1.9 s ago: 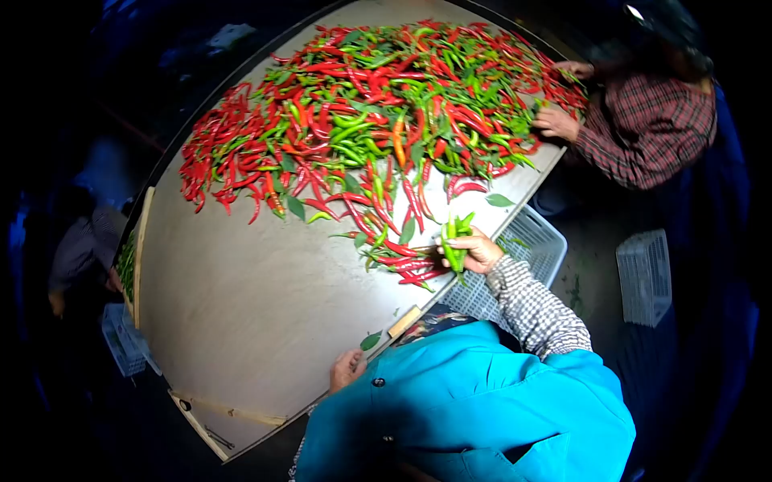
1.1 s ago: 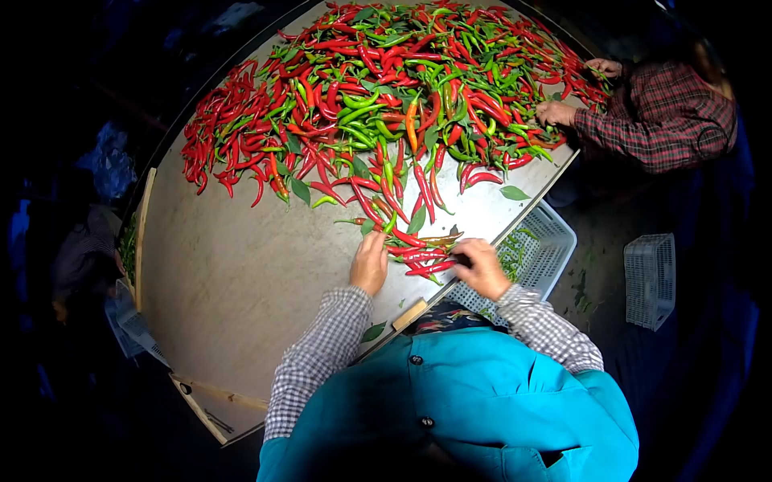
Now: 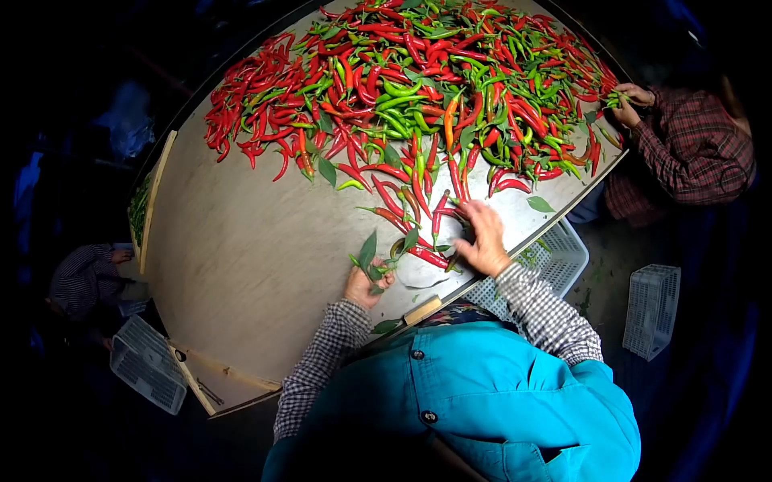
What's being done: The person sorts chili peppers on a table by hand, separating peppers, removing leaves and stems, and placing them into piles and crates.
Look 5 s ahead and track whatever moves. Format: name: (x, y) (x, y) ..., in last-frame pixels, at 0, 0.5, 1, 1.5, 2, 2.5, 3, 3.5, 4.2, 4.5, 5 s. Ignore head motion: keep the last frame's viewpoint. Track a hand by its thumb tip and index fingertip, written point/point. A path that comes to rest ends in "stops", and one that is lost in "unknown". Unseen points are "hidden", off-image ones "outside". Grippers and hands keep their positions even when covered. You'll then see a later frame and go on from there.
cluster of red chilies: (449, 219) (464, 220) (464, 220) (464, 220) (464, 220) (432, 237) (409, 252) stops
leafy pepper sprig: (372, 259) (393, 279) (441, 300) (518, 332) hidden hidden hidden hidden hidden hidden hidden
small bunch of green chilies: (357, 263) (379, 298) (402, 316) (387, 335) (383, 330) (359, 315) (376, 319) (374, 324) (378, 287) (379, 294) (365, 308)
slender light green chili: hidden hidden hidden hidden (413, 186) (413, 186) (413, 186) (410, 194) (375, 281) hidden hidden
left hand: (368, 249)/(379, 259) (405, 299)/(400, 290) (428, 324)/(422, 318) (408, 343)/(404, 341) (390, 313)/(393, 326) (344, 297)/(356, 310) (371, 302)/(385, 314) (369, 305)/(378, 313) (377, 275)/(385, 265) (378, 281)/(382, 277) (376, 299)/(376, 292)
right hand: (455, 243)/(466, 206) (412, 296)/(421, 295) (446, 320)/(441, 331) (527, 353)/(520, 359) (500, 272)/(504, 256) (404, 273)/(399, 237) (426, 174)/(415, 164) (416, 192)/(417, 181) (390, 290)/(385, 279) (390, 275)/(379, 264) (389, 260)/(384, 266)

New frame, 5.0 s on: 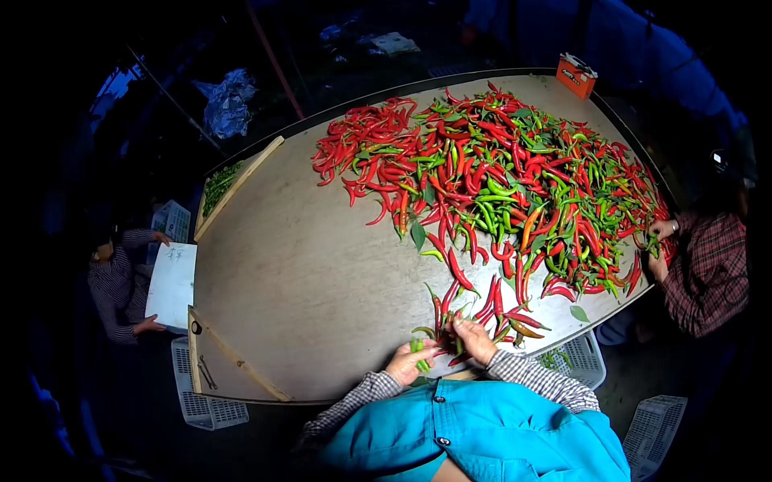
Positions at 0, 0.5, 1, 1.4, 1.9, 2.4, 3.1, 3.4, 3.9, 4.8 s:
cluster of red chilies: (478, 313) (478, 313) (478, 313) (478, 313) (478, 313) (478, 313) (476, 319) (453, 318) (447, 314) (447, 314)
small bunch of green chilies: (420, 354) (403, 375) (401, 373) (391, 363) (385, 355) (388, 357) (399, 376) (402, 373) stops
pointed green leaf: (460, 321) (466, 329) (469, 316) (497, 314) hidden hidden hidden hidden hidden hidden
broad green leaf: (579, 313) (579, 313) (579, 313) (579, 313) (579, 313) (579, 313) (579, 313) (579, 313) (565, 307) (488, 334)
left hand: (432, 350)/(433, 345) (414, 370)/(413, 372) (414, 369)/(413, 373) (402, 355)/(398, 357) (397, 349)/(390, 350) (398, 350)/(394, 352) (408, 369)/(406, 368) stops
right hand: (456, 322)/(447, 326) (468, 347)/(470, 349) (468, 326)/(469, 322) (506, 313)/(504, 314) (582, 447)/(589, 449) (569, 360)/(571, 359) (505, 343)/(514, 309) (462, 343)/(457, 318) (556, 313)/(558, 308) (495, 324)/(489, 321)

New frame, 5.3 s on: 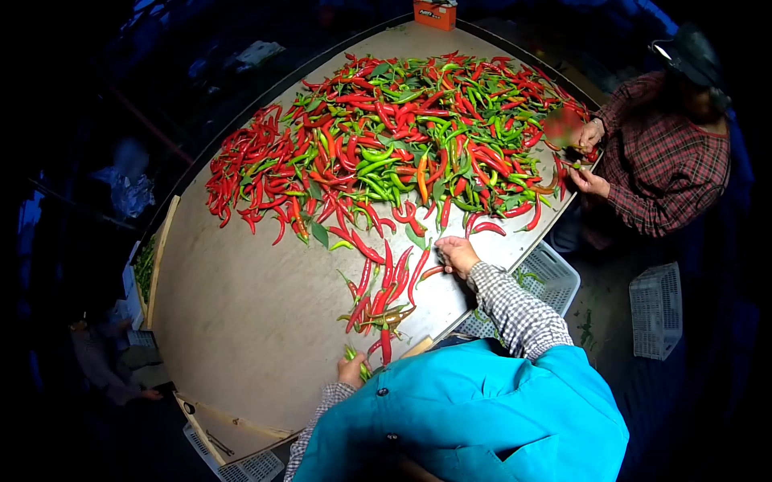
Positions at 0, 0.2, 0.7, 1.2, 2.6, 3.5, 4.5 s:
small bunch of green chilies: (358, 364) (362, 365) (362, 362) (378, 331) (403, 272) (499, 320) (520, 308)
broad green leaf: (442, 253) (437, 252) (421, 249) hidden hidden hidden hidden
oval green leaf: (415, 237) (414, 234) (431, 245) (447, 255) stops
left hand: (365, 355)/(364, 355) (369, 360)/(368, 360) (371, 352)/(367, 351) (389, 336)/(386, 335) (405, 276)/(406, 268) (505, 296)/(512, 303) (435, 276)/(432, 270)
right hand: (439, 247)/(434, 246) (420, 243)/(423, 237) (426, 250)/(424, 254) (534, 418)/(535, 414) (505, 332)/(504, 336) (490, 315)/(497, 293) (512, 317)/(523, 296)

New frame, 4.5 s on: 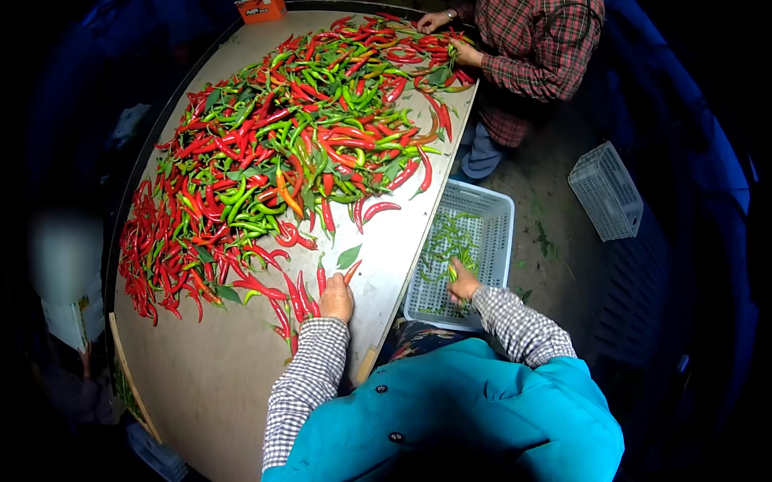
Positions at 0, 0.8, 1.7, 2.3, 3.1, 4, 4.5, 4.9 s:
left hand: (345, 286)/(340, 281) (330, 305)/(321, 295) (331, 298)/(330, 273) (326, 298)/(317, 279) (335, 314)/(328, 289) (333, 314)/(328, 288) (333, 318)/(317, 296) (330, 323)/(320, 297)
right hand: (449, 286)/(452, 258) (457, 294)/(460, 282) (422, 160)/(426, 144) (372, 119)/(373, 85) (331, 283)/(318, 272) (394, 77)/(416, 70) (303, 366)/(275, 382) (315, 100)/(302, 99)

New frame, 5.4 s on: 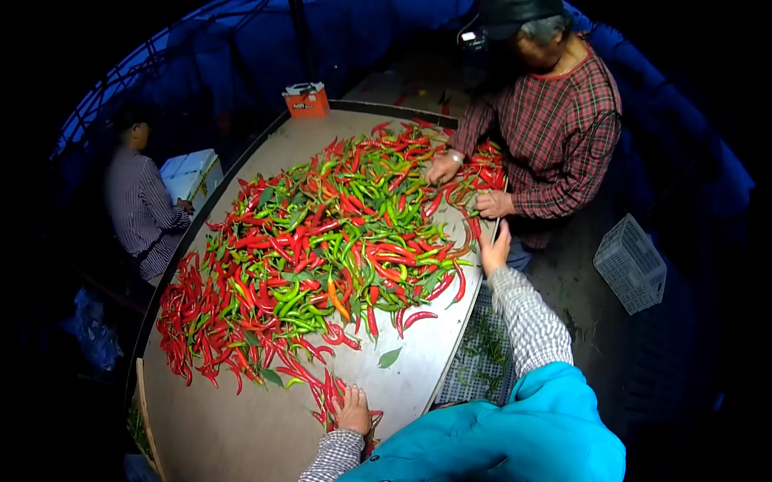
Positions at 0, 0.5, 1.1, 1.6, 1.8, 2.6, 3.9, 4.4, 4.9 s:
cluster of red chilies: (338, 405) (338, 405) (333, 408) (338, 418) (335, 423) (319, 438) (311, 442) stops
bunch of brownish-green chilies: hidden hidden hidden (350, 440) (350, 440) (350, 440) (334, 450) (347, 444) (402, 413)
red chili with leaf: hidden hidden hidden hidden hidden hidden (330, 464) (347, 452) (351, 451)
left hand: (368, 410)/(360, 390) (360, 419)/(353, 401) (365, 417)/(362, 400) (355, 425)/(345, 405) (346, 435)/(342, 420) (355, 468)/(352, 452) (303, 465)/(294, 466) (367, 450)/(357, 443) (351, 455)/(350, 449)
right hand: (482, 232)/(504, 220) (396, 353)/(387, 317) (463, 289)/(459, 266) (407, 406)/(397, 396) (386, 409)/(378, 401) (329, 410)/(319, 409) (353, 449)/(349, 439) (354, 446)/(358, 444) (420, 405)/(419, 395)

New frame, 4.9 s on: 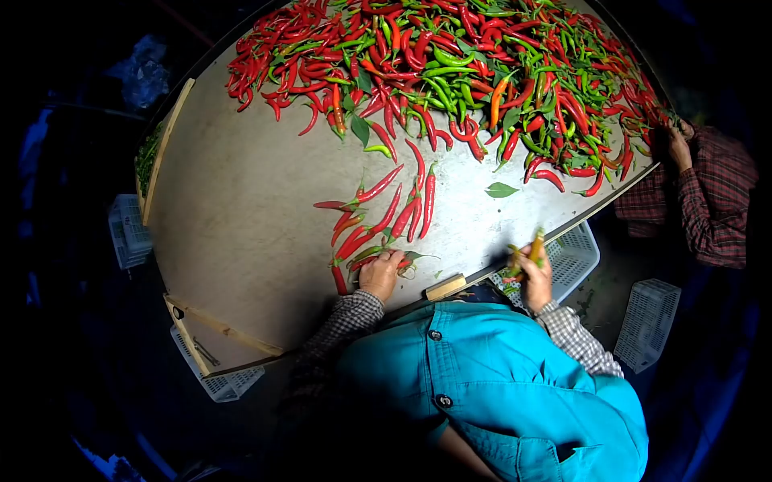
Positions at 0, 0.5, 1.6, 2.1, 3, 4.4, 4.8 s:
cluster of red chilies: (379, 224) (379, 224) (373, 214) (361, 214) (306, 244) stops
small curved lime-green chili: (379, 149) (379, 149) (379, 149) (379, 149) (379, 149) (377, 180) hidden
left hand: (395, 266)/(399, 258) (390, 270)/(390, 262) (412, 217)/(388, 180) (402, 207)/(408, 187) (376, 281)/(376, 268) (360, 238)/(357, 251) (358, 238)/(352, 251)
right hand: (520, 259)/(525, 248) (506, 256)/(509, 247) (457, 262)/(458, 256) (455, 264)/(456, 260) (455, 262)/(455, 256) (380, 179)/(381, 171) (455, 65)/(456, 56)

